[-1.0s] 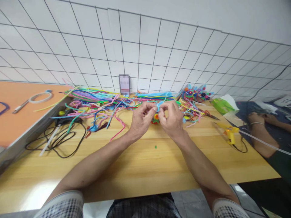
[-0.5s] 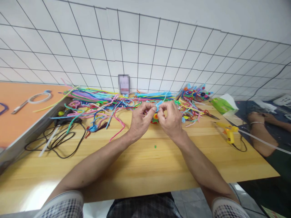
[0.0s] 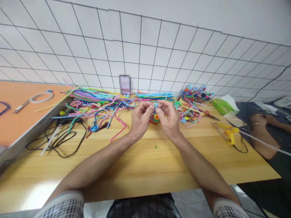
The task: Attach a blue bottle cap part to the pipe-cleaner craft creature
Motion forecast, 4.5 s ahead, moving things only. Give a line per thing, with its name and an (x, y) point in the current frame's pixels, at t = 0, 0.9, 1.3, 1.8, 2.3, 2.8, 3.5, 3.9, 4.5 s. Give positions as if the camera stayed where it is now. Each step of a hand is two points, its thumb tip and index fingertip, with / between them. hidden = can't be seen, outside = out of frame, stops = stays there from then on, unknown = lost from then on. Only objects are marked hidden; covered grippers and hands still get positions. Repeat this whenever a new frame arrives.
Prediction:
small light-blue pipe-cleaner coil: (155, 106) (157, 107) (156, 107) (158, 107) (156, 107) (156, 109) (156, 109) (161, 113) (172, 129)
left hand: (155, 105)/(153, 107) (161, 107)/(157, 109) (157, 107)/(155, 110) (162, 109)/(158, 112) (158, 108)/(156, 111) (160, 111)/(156, 113) (162, 111)/(156, 113) (163, 114)/(159, 116) (171, 129)/(171, 131)
right hand: (157, 109)/(158, 102) (159, 109)/(158, 107) (158, 110)/(155, 108) (159, 109)/(158, 109) (157, 109)/(156, 107) (156, 111)/(156, 108) (157, 110)/(157, 108) (173, 104)/(173, 109) (173, 128)/(171, 127)

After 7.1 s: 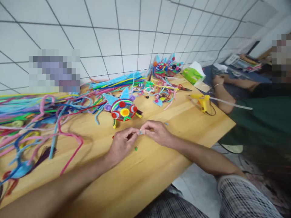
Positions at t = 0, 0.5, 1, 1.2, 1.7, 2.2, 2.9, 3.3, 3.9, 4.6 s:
small light-blue pipe-cleaner coil: (140, 132) (140, 132) (136, 135) stops
yellow hot glue gun: (202, 100) (202, 100) (203, 101) (200, 99) (160, 109) (160, 116) (159, 117) stops
left hand: (138, 132)/(141, 135) (140, 134)/(137, 137) (136, 135)/(134, 139) (134, 135)/(132, 137) (130, 135)/(131, 138) (132, 135)/(133, 139) stops
right hand: (143, 131)/(142, 132) (188, 110)/(191, 117) (197, 106)/(206, 109) (194, 106)/(199, 107) (152, 121)/(157, 118) (156, 122)/(156, 120) (157, 123)/(160, 124) stops

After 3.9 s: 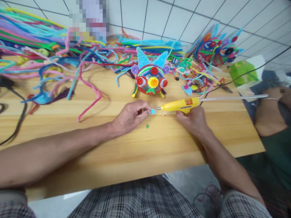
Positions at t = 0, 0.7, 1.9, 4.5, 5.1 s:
small light-blue pipe-cleaner coil: (153, 112) (153, 112) (152, 110) (153, 113) (159, 118)
yellow hot glue gun: (183, 105) (181, 106) (242, 98) (237, 108) (237, 108)
left hand: (149, 112)/(150, 115) (150, 112)/(149, 115) (152, 110)/(148, 113) (150, 114)/(149, 116) (155, 119)/(155, 122)
right hand: (179, 112)/(180, 114) (178, 112)/(180, 115) (226, 102)/(230, 104) (224, 117)/(233, 118) (171, 124)/(174, 125)

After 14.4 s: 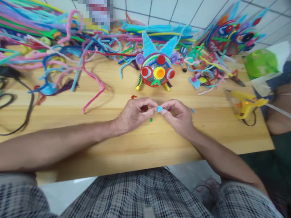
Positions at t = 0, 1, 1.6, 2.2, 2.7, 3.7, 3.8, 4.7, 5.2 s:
right hand: (161, 110)/(161, 109) (162, 109)/(162, 109) (163, 109)/(164, 111) (167, 108)/(168, 110) (165, 109)/(166, 107) (162, 110)/(161, 110) stops

